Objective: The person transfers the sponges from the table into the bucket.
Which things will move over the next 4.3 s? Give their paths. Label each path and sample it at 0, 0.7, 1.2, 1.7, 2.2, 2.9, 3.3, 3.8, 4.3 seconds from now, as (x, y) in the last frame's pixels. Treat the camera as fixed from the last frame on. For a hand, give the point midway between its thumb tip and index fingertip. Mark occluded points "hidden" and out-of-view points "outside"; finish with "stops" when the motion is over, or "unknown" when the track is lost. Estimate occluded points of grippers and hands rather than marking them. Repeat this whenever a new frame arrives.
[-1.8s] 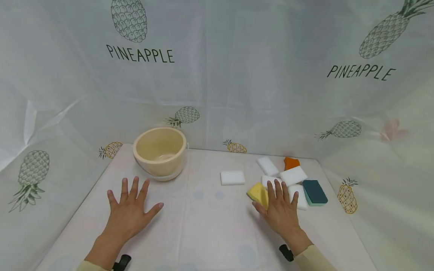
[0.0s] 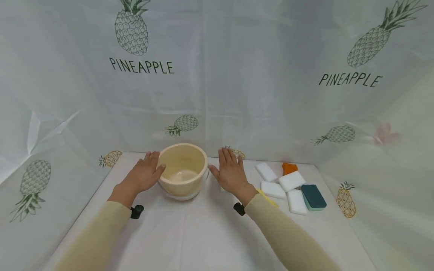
cream plastic bucket: (182, 171) (207, 189) (206, 197) (207, 214) (207, 215) (207, 215) (207, 215) (214, 218) (216, 218)
white rectangular sponge: (234, 183) (234, 183) (234, 183) (234, 183) (234, 183) (232, 183) (233, 180) (243, 166) (218, 188)
left hand: (159, 159) (183, 180) (185, 182) (184, 197) (183, 198) unknown
right hand: (215, 158) (226, 170) (227, 179) (229, 193) (251, 177) (240, 185) (241, 182) (253, 170) (229, 192)

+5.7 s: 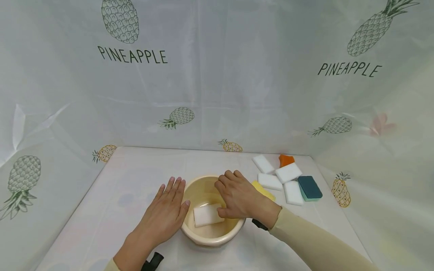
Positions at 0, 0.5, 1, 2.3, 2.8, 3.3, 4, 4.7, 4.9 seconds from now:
yellow sponge: (264, 192) (264, 192) (264, 192) (260, 196) (260, 190) (261, 179) (234, 171) (213, 194) (212, 196)
right hand: (220, 201) (246, 173) (275, 192) (271, 206) (273, 198) (273, 185) (248, 177) (224, 197) (223, 200)

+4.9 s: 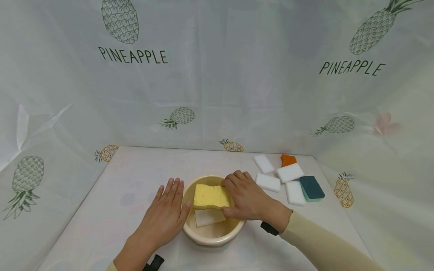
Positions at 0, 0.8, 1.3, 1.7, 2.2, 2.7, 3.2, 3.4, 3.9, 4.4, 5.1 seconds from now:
yellow sponge: (212, 196) (215, 214) stops
white rectangular sponge: (269, 182) (269, 182) (269, 182) (269, 182) (267, 182) (265, 180) (265, 168) (265, 166) (260, 163) (242, 162) (218, 187)
right hand: (223, 200) (223, 198) (256, 170) (280, 173) (277, 185) (276, 185) (277, 172) (277, 171) (271, 168) (253, 168) (228, 191)

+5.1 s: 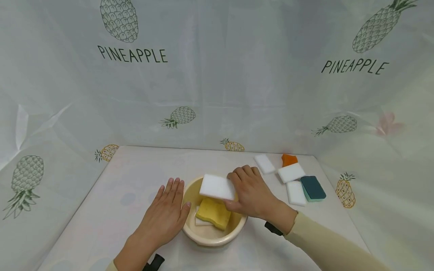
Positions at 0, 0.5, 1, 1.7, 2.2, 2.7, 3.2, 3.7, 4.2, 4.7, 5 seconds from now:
white rectangular sponge: (218, 187) (214, 193) (212, 207) stops
white rectangular sponge: (291, 172) (291, 172) (291, 172) (291, 172) (291, 172) (291, 172) (291, 172) (291, 171) (289, 159) (276, 153) (268, 151)
right hand: (228, 192) (223, 196) (222, 195) (261, 169) (298, 165) (306, 170) (302, 172) (300, 172) (303, 164) (291, 158) (283, 155)

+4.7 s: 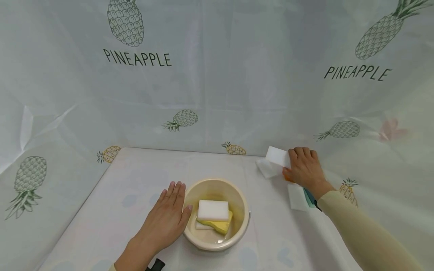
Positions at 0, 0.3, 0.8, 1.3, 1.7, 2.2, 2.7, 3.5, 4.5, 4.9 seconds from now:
white rectangular sponge: (279, 157) (271, 156) (255, 159) (232, 176) (219, 191) (216, 196) (214, 207) stops
right hand: (293, 162) (285, 160) (268, 164) (244, 181) (230, 196) (226, 200) (226, 199) (256, 174) (277, 174) (274, 176)

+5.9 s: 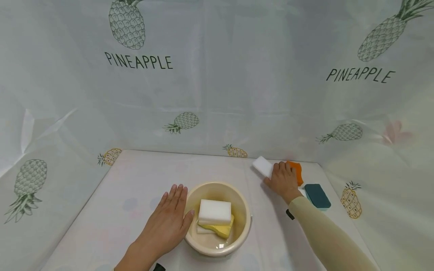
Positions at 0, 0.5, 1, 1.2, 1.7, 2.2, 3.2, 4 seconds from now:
white rectangular sponge: (264, 167) (261, 165) (251, 163) (244, 165) (225, 185) (218, 198) (216, 207) (216, 207)
right hand: (275, 176) (273, 172) (263, 170) (256, 172) (238, 190) (229, 201) (230, 200) (280, 191)

